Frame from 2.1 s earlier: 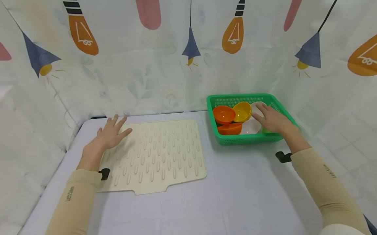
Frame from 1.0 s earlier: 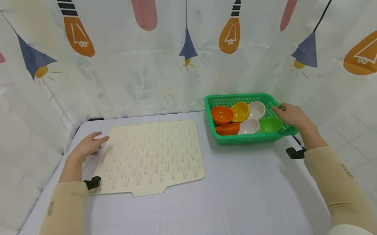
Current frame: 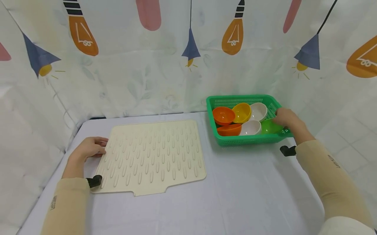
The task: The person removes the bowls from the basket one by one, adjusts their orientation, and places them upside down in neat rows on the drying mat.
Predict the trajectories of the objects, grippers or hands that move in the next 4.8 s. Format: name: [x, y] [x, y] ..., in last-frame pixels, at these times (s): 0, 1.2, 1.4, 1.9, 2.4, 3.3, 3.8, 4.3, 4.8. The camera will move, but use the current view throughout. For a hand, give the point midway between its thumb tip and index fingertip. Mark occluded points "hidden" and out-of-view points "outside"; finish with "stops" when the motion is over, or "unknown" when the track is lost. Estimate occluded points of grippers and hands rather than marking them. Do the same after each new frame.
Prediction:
green plastic bowl: [272, 127] [275, 122] [276, 118] [267, 108] [247, 105] [208, 122] [195, 138] [190, 146] [188, 148]
left hand: [98, 148] [98, 148] [98, 148] [98, 148] [98, 147] [98, 147] [98, 148] [97, 148] [125, 134]
right hand: [272, 118] [281, 112] [284, 109] [274, 104] [252, 104] [213, 120] [201, 133] [195, 142] [193, 143]

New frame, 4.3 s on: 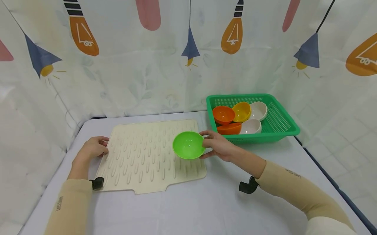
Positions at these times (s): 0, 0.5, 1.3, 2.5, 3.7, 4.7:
green plastic bowl: [189, 145] [188, 147] [185, 145] [180, 144] [181, 144] [184, 148]
left hand: [98, 147] [125, 133] [164, 136] [162, 142] [166, 153] [176, 156]
right hand: [194, 141] [193, 142] [190, 141] [186, 139] [183, 134] [183, 140]

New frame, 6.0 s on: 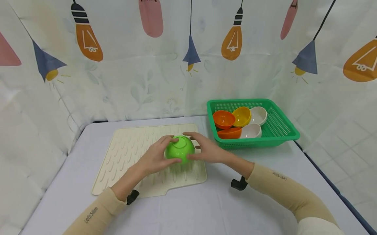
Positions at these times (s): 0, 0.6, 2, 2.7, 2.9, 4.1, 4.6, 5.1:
green plastic bowl: [180, 149] [173, 149] [138, 141] [131, 139] stops
left hand: [173, 153] [167, 152] [129, 141] [121, 138] [121, 139] [113, 133] [108, 138] [103, 145]
right hand: [178, 146] [169, 150] [133, 139] [124, 137] [124, 136] [145, 139] [158, 147] [180, 140]

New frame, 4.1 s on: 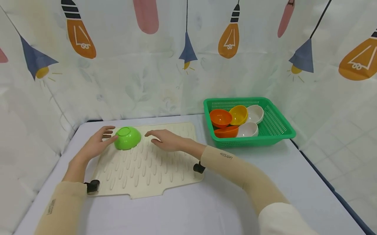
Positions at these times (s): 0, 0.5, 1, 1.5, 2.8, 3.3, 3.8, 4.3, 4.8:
white plastic bowl: [247, 131] [247, 131] [247, 131] [247, 131] [247, 131] [248, 130] [248, 130] [253, 127] [254, 119]
left hand: [108, 132] [103, 138] [97, 145] [93, 154] stops
right hand: [141, 139] [154, 146] [177, 140] [207, 124] [250, 119] [250, 124] [250, 124] [257, 119] [260, 112]

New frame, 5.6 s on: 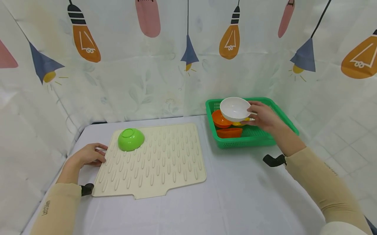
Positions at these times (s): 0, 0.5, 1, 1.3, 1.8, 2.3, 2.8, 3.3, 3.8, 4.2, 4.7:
white plastic bowl: [236, 109] [213, 117] [197, 129] [191, 135] [186, 144] [185, 146] [186, 146] [185, 146] stops
left hand: [97, 156] [96, 156] [97, 156] [97, 156] [96, 156] [98, 152] [113, 137] [149, 138] [166, 139] stops
right hand: [241, 106] [220, 112] [203, 124] [198, 130] [191, 139] [189, 141] stops

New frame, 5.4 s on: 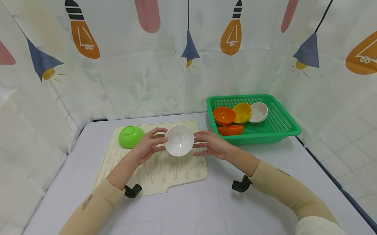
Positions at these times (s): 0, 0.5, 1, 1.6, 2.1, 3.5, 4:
white plastic bowl: [179, 140] [178, 141] [179, 141] [184, 144] [186, 145] [182, 145] [177, 141]
left hand: [161, 136] [164, 141] [170, 150] [175, 153] [178, 154] [173, 150] [168, 145]
right hand: [188, 136] [188, 135] [185, 135] [185, 137] [186, 138] [183, 139] [177, 138]

